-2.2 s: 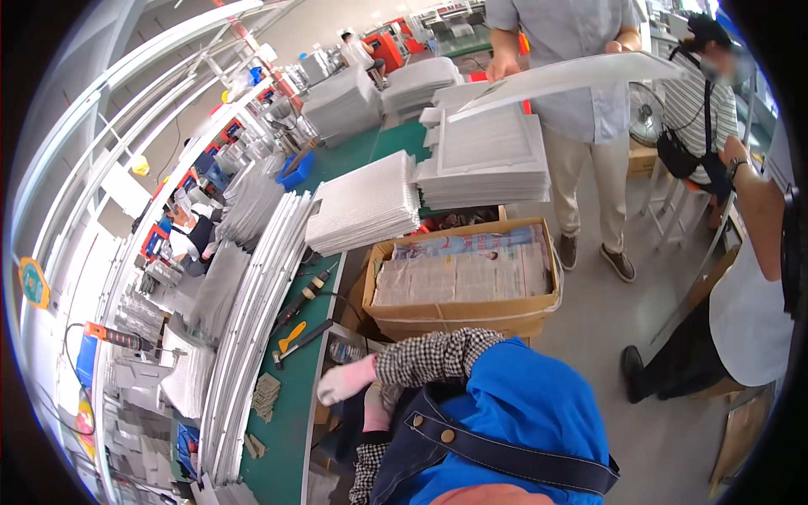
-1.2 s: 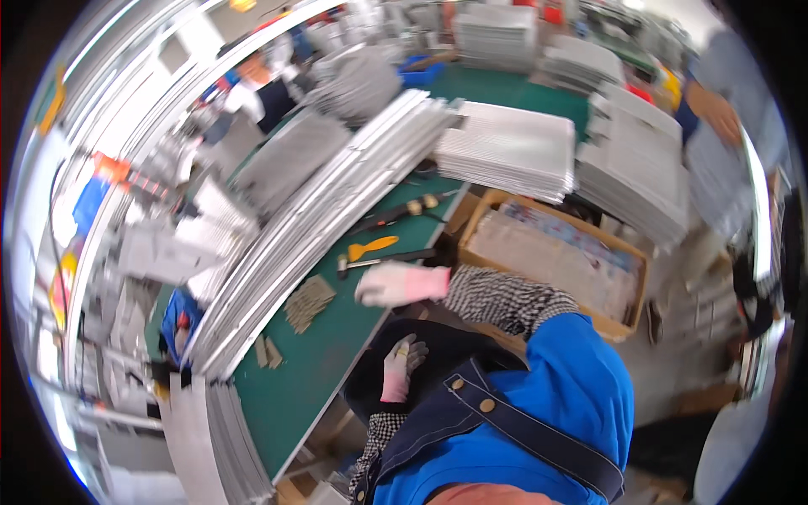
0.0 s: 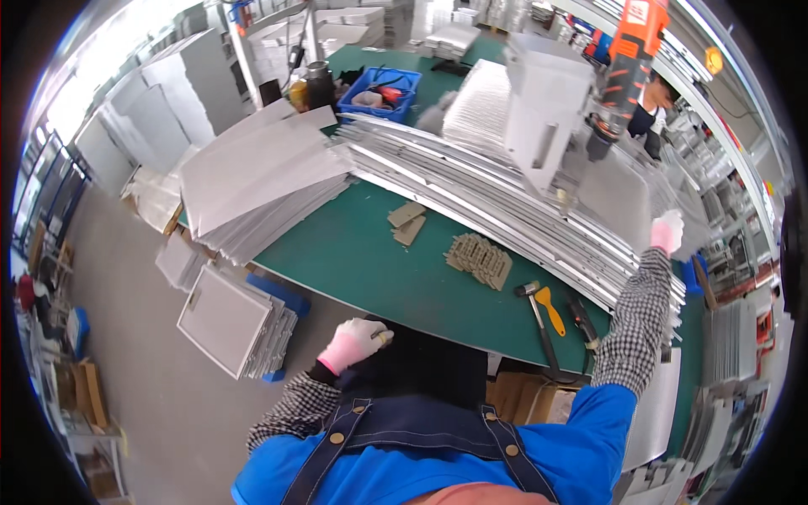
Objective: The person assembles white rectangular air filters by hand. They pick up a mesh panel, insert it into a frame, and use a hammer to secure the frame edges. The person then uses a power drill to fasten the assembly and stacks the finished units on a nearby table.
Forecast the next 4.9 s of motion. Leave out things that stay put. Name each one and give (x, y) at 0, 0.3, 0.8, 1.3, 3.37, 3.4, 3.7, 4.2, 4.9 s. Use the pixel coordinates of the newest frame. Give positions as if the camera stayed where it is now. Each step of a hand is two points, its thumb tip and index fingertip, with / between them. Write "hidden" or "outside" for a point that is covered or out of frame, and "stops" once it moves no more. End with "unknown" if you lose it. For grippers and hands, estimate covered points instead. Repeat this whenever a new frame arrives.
notched metal mesh sheet: (259, 164) (259, 164) (259, 164) (259, 164) hidden hidden (403, 233) (463, 316) (457, 321)
notched metal mesh sheet: (615, 196) (641, 187) (635, 192) (642, 198) (644, 208) (664, 219) (696, 294) (497, 323) (457, 329)
left hand: (388, 334)/(384, 332) (316, 385)/(315, 367) (384, 339)/(376, 333) (371, 349)/(369, 340) (440, 261)/(443, 215) (455, 268)/(461, 226) (449, 236)/(456, 230) (428, 207)/(449, 215) (424, 222)/(456, 226)
right hand: (666, 216)/(673, 216) (684, 237)/(683, 217) (656, 231)/(673, 235) (661, 233)/(676, 234) (697, 228)/(698, 221) (701, 238)/(703, 231) (702, 348)/(708, 331) (543, 347)/(548, 333) (510, 341)/(509, 333)

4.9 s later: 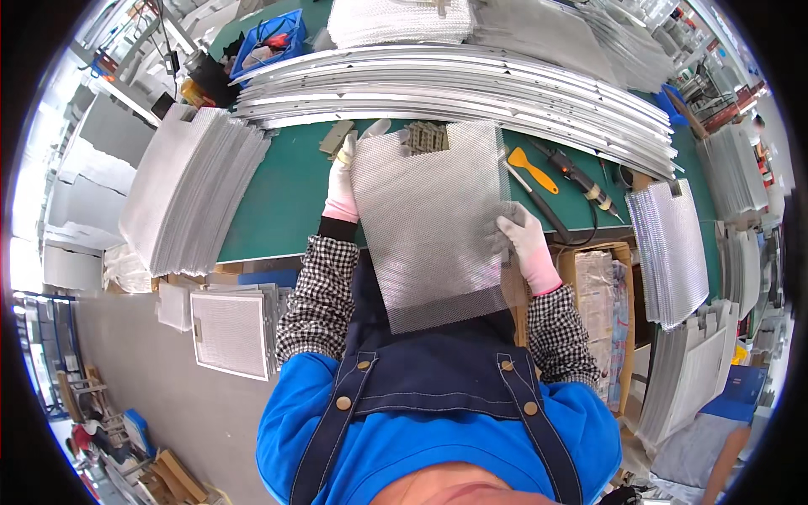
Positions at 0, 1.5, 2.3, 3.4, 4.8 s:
notched metal mesh sheet: (401, 15) outside outside (436, 233) hidden
notched metal mesh sheet: hidden hidden hidden (393, 21) outside
right hand: (499, 219)/(494, 211) outside outside (498, 238)/(493, 218) outside

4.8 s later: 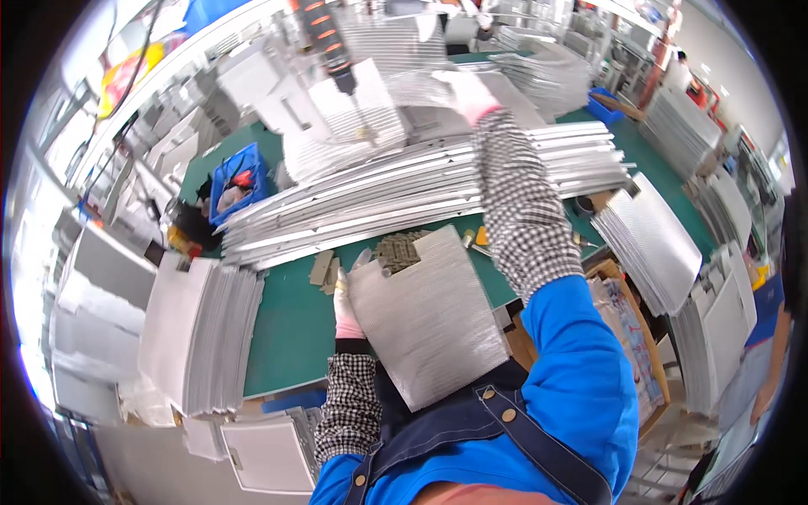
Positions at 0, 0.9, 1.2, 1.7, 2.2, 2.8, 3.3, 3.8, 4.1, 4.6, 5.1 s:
notched metal mesh sheet: (385, 63) (562, 94) (548, 146) (439, 308) (442, 331) hidden hidden hidden hidden hidden hidden
framed mesh filter: hidden (701, 358) (701, 358) (701, 358) (701, 358) (701, 358) (701, 358) (701, 358) (698, 356) (698, 335) (672, 281)
left hand: (336, 270)/(366, 254) (340, 263)/(369, 251) (339, 265)/(367, 250) (332, 266)/(371, 254) (335, 265)/(376, 250) (339, 265)/(360, 246) (338, 259)/(358, 241) (315, 267)/(338, 242) unknown
right hand: (430, 86)/(421, 73) (594, 108)/(598, 90) (591, 161)/(592, 146) (502, 290)/(495, 271) (495, 307)/(484, 289) (642, 250)/(654, 237) (642, 252)/(652, 244) (690, 368)/(683, 353) (724, 400)/(721, 385) (728, 380)/(726, 367) (710, 333)/(708, 319)

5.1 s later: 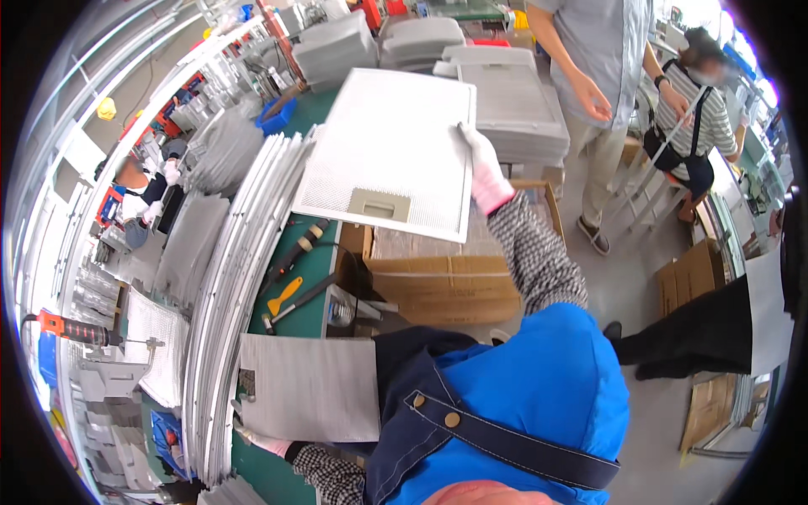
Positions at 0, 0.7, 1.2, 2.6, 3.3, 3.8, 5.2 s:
framed mesh filter: (394, 151) (461, 68) (487, 77) (491, 119) stops
notched metal mesh sheet: (366, 144) (366, 144) (366, 144) (365, 145) (348, 103) (372, 145) (294, 315)
right hand: (464, 124)/(452, 120) (472, 78)/(466, 75) (502, 81)/(499, 82) (345, 176)/(336, 151) (317, 106)/(314, 99) (357, 158)/(353, 152) (282, 251)/(279, 235)

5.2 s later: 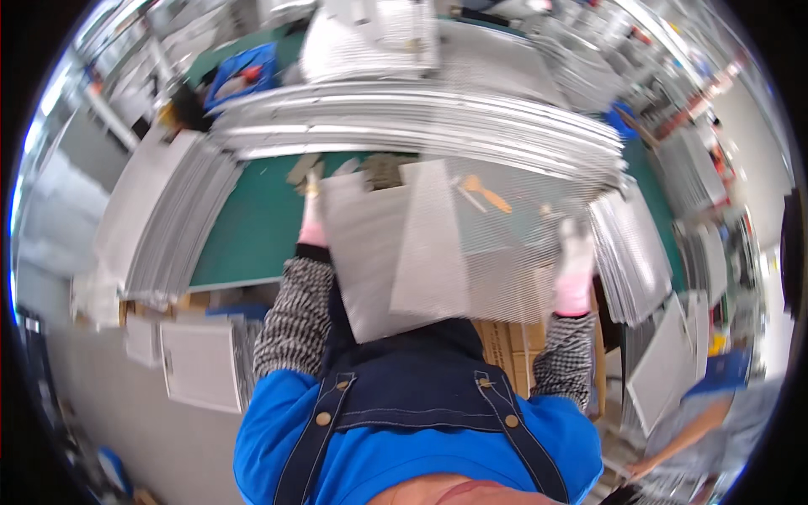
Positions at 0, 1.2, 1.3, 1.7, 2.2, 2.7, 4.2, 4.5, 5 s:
notched metal mesh sheet: (385, 252) (336, 210) (329, 210) (397, 257) (404, 297) (397, 268) (402, 271) stops
notched metal mesh sheet: (486, 221) (333, 208) (326, 207) (400, 252) (405, 303) (397, 269) (400, 274) (395, 273) (397, 279)
small beige plastic plate: hidden hidden hidden hidden (413, 174) (460, 143) (397, 194) (392, 193) (407, 209)
left hand: (307, 171)/(351, 165) (183, 138)/(232, 107) (165, 142)/(224, 96) (324, 205)/(345, 165) (312, 307)/(377, 249) (322, 193)/(369, 185) (387, 216)/(366, 202) (367, 193)/(369, 179) (397, 225)/(396, 205)
right hand: (571, 215)/(573, 198) (426, 245)/(420, 199) (413, 248)/(411, 205) (445, 290)/(444, 278) (432, 203)/(441, 182) (474, 158)/(464, 140) (412, 192)/(403, 184) (426, 202)/(409, 177) (425, 211)/(422, 201)

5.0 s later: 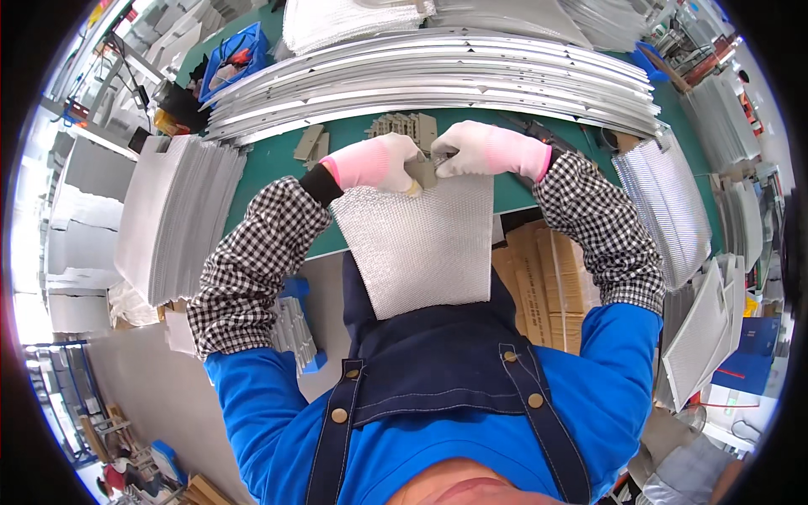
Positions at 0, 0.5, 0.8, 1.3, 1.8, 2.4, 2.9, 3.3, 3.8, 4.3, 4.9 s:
notched metal mesh sheet: (423, 246) (417, 241) (419, 234) (416, 226) (419, 233) (421, 256) (426, 262) (416, 258) (415, 262) (416, 264) (369, 258)
notched metal mesh sheet: (423, 246) (417, 241) (419, 234) (416, 226) (419, 233) (421, 256) (426, 262) (416, 258) (415, 262) (416, 264) (369, 258)
small beige plastic plate: (423, 174) (382, 166) (391, 166) (397, 163) (410, 165) (430, 201) (434, 215) (415, 222) (408, 220) (375, 225) (304, 228)
long aluminium frame strip: hidden hidden hidden (498, 73) (536, 34) (354, 189) (368, 203) (401, 203) (403, 202) (388, 191) (307, 190)
left hand: (414, 192)/(413, 169) (365, 188)/(363, 176) (362, 168)/(361, 155) (333, 171)/(338, 158) (342, 171)/(348, 160) (363, 201)/(358, 190) (370, 214)/(363, 196) (336, 244)/(323, 215) (325, 237)/(312, 216) (311, 242)/(299, 220) (273, 245)/(268, 236)
right hand: (444, 174)/(441, 162) (398, 169)/(377, 148) (414, 157)/(389, 140) (511, 72)/(510, 71) (562, 58)/(559, 39) (392, 187)/(389, 174) (413, 203)/(409, 191) (500, 191)/(496, 172) (496, 197)/(497, 180) (441, 194)/(438, 170) (392, 215)/(393, 188)

